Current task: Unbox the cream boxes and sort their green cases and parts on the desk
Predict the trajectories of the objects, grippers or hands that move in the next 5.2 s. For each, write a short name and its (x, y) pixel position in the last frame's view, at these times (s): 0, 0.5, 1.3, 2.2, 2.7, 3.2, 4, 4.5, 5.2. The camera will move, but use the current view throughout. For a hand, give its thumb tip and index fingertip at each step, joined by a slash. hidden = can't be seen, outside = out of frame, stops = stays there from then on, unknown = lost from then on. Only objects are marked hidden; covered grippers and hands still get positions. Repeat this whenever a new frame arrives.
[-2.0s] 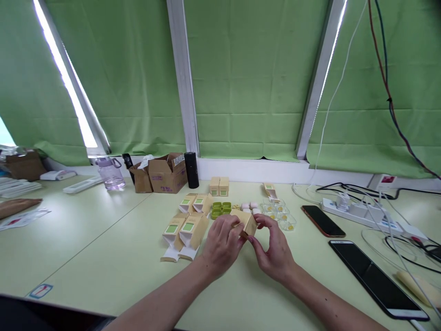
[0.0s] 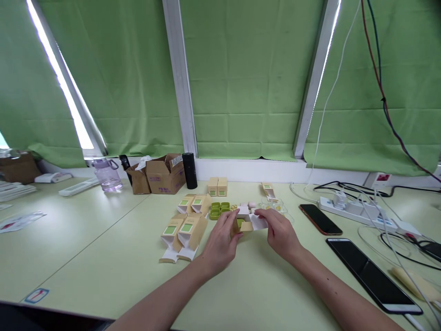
cream cardboard box: (245, 221) (243, 221) (241, 221) (241, 219) (234, 213) (225, 208) (231, 211) (244, 220) (249, 213)
green case lid: (240, 223) (241, 223) (245, 224) (249, 220) (264, 217) (256, 224) (252, 234) stops
clear plastic case base: hidden hidden hidden hidden (257, 220) (254, 232) (252, 242) stops
left hand: (238, 233)/(240, 209) (237, 232)/(239, 210) (238, 233)/(244, 212) (236, 229)/(242, 210) (230, 223)/(232, 202) (224, 208)/(216, 195) (227, 210)/(232, 207) (234, 214)/(235, 206) (243, 228)/(241, 209)
right hand: (269, 221)/(254, 213) (258, 225)/(249, 219) (252, 226)/(249, 225) (257, 218)/(258, 222) (269, 208)/(268, 213) (257, 216)/(258, 222) (251, 225)/(249, 220) (251, 220)/(248, 220) (254, 216)/(251, 217)

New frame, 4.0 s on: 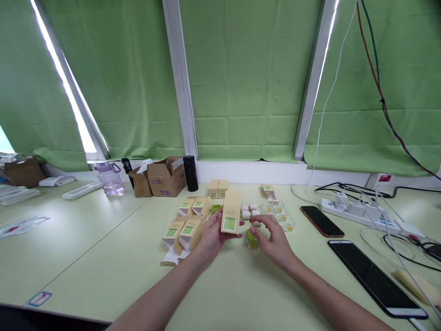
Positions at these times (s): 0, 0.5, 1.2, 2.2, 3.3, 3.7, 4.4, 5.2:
cream cardboard box: (232, 213) (244, 222) (250, 215) (247, 218) (248, 219) (249, 222) (250, 222) (244, 223)
left hand: (228, 212)/(232, 209) (234, 217)/(235, 209) (243, 230)/(242, 211) (241, 237)/(240, 213) (247, 232)/(241, 214) (248, 238)/(239, 212) (242, 225)/(238, 228) (223, 224)/(234, 227)
right hand: (252, 228)/(249, 222) (252, 222)/(248, 222) (255, 218)/(252, 219) (253, 220)/(250, 216) (255, 219)/(249, 219) (255, 218)/(250, 222) (259, 217)/(253, 222) (259, 219)/(257, 221)

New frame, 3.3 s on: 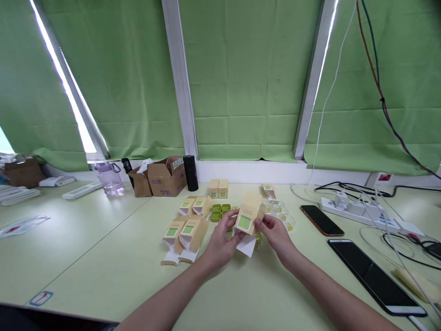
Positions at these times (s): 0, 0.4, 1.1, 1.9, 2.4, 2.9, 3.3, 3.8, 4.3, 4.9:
cream cardboard box: (248, 218) (250, 222) (251, 221) (244, 223) (226, 202) (229, 203) (237, 187) (252, 189) stops
left hand: (248, 231)/(241, 213) (249, 237)/(240, 212) (243, 224)/(238, 228) (223, 224)/(234, 226) (221, 206)/(217, 215) (225, 205)/(221, 214) (230, 197)/(227, 203) (230, 207)/(227, 209) (233, 209)/(230, 211) (234, 211)/(231, 212)
right hand: (255, 219)/(249, 219) (255, 217)/(250, 221) (259, 216)/(253, 221) (260, 218)/(257, 221) (251, 233)/(244, 227) (245, 213)/(248, 210) (247, 199)/(252, 195) (256, 187)/(261, 187) (261, 196)/(256, 188) (253, 194)/(253, 197)

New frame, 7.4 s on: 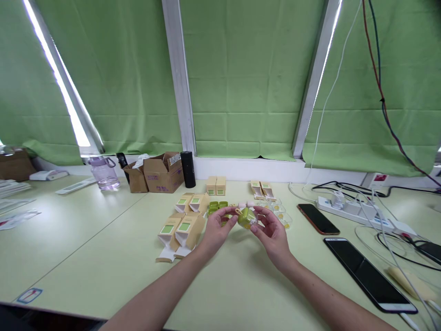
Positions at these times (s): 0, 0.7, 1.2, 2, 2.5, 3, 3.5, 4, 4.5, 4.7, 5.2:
green case lid: (245, 219) (244, 225) (244, 225) (241, 221) (227, 208) (228, 210) (229, 212) (234, 219) (241, 224) (246, 218) (251, 217)
clear plastic case base: (252, 217) (250, 225) (250, 225) (251, 223) (259, 205) (271, 222) (275, 221) hidden hidden hidden hidden
white inner part: hidden hidden hidden hidden (233, 210) (235, 212) (235, 213) (240, 220) (247, 224) (253, 219) (256, 218)
left hand: (240, 216)/(239, 210) (239, 221)/(236, 225) (237, 221)/(237, 225) (235, 216)/(235, 220) (224, 203)/(220, 210) (227, 205)/(221, 211) (228, 207)/(222, 213) (234, 217)/(230, 221) (237, 214)/(235, 224) (233, 209)/(230, 224) (233, 209)/(232, 215)
right hand: (252, 225)/(255, 208) (245, 236)/(248, 213) (244, 234)/(248, 214) (247, 233)/(249, 213) (268, 213)/(263, 212) (278, 221)/(273, 226) (281, 222)/(274, 220) (254, 227)/(245, 216) (251, 229)/(244, 217) (252, 221)/(249, 212) (257, 215)/(252, 214)

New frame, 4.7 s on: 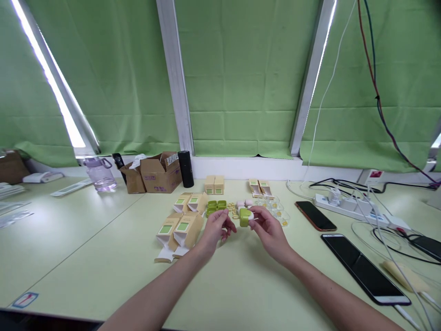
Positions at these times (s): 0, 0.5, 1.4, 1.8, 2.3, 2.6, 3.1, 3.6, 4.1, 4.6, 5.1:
green case lid: (244, 217) (249, 215) (242, 219) (238, 221) (240, 223) (240, 219) (242, 220) (236, 212) (227, 205) stops
white inner part: (251, 217) (254, 216) (247, 223) (246, 224) (245, 222) (248, 220) (249, 219) (258, 209) (255, 211) (250, 210) (241, 216)
left hand: (231, 208)/(228, 223) (231, 208)/(230, 214) (245, 224)/(247, 214) (243, 225)/(246, 216) (243, 220)/(247, 216) (245, 225)/(245, 214) (246, 226)/(243, 213) (236, 216)/(233, 204) (228, 208)/(223, 199) stops
right hand: (250, 219)/(247, 211) (254, 213)/(250, 212) (247, 228)/(244, 212) (246, 229)/(241, 216) (248, 227)/(241, 215) (248, 226)/(243, 215) (249, 222)/(245, 215) (265, 206)/(255, 208) (255, 214)/(253, 205) (251, 216)/(248, 204) (249, 220)/(241, 217)

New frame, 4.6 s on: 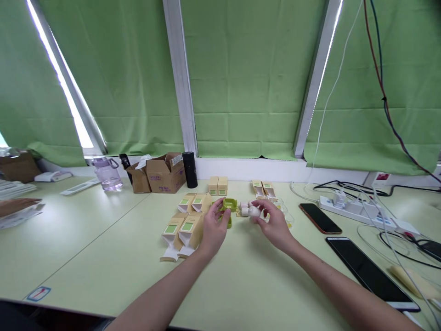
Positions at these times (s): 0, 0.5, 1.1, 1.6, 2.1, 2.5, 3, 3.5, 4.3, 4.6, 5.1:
green case lid: (230, 205) (230, 205) (230, 205) (232, 206) (232, 207) (237, 210) (247, 217) (249, 218) (248, 220) stops
white inner part: (254, 211) (245, 217) (246, 220) (246, 220) (247, 219) (247, 219) hidden hidden hidden hidden hidden
left hand: (231, 209)/(225, 199) (230, 209)/(225, 199) (231, 209)/(226, 200) (232, 209)/(227, 201) (232, 210)/(229, 202) (234, 208)/(239, 212) (243, 216)/(244, 214) (242, 218)/(242, 211) (241, 219)/(242, 219) (240, 220)/(240, 222) (241, 221)/(240, 223)
right hand: (255, 217)/(252, 205) (252, 221)/(245, 218) (257, 218)/(248, 211) (258, 224)/(248, 223) (257, 215)/(248, 209) (242, 220)/(240, 205) (246, 224)/(246, 210) (245, 223)/(245, 210) (244, 226)/(245, 211) (243, 228)/(243, 213) (242, 228)/(242, 213)

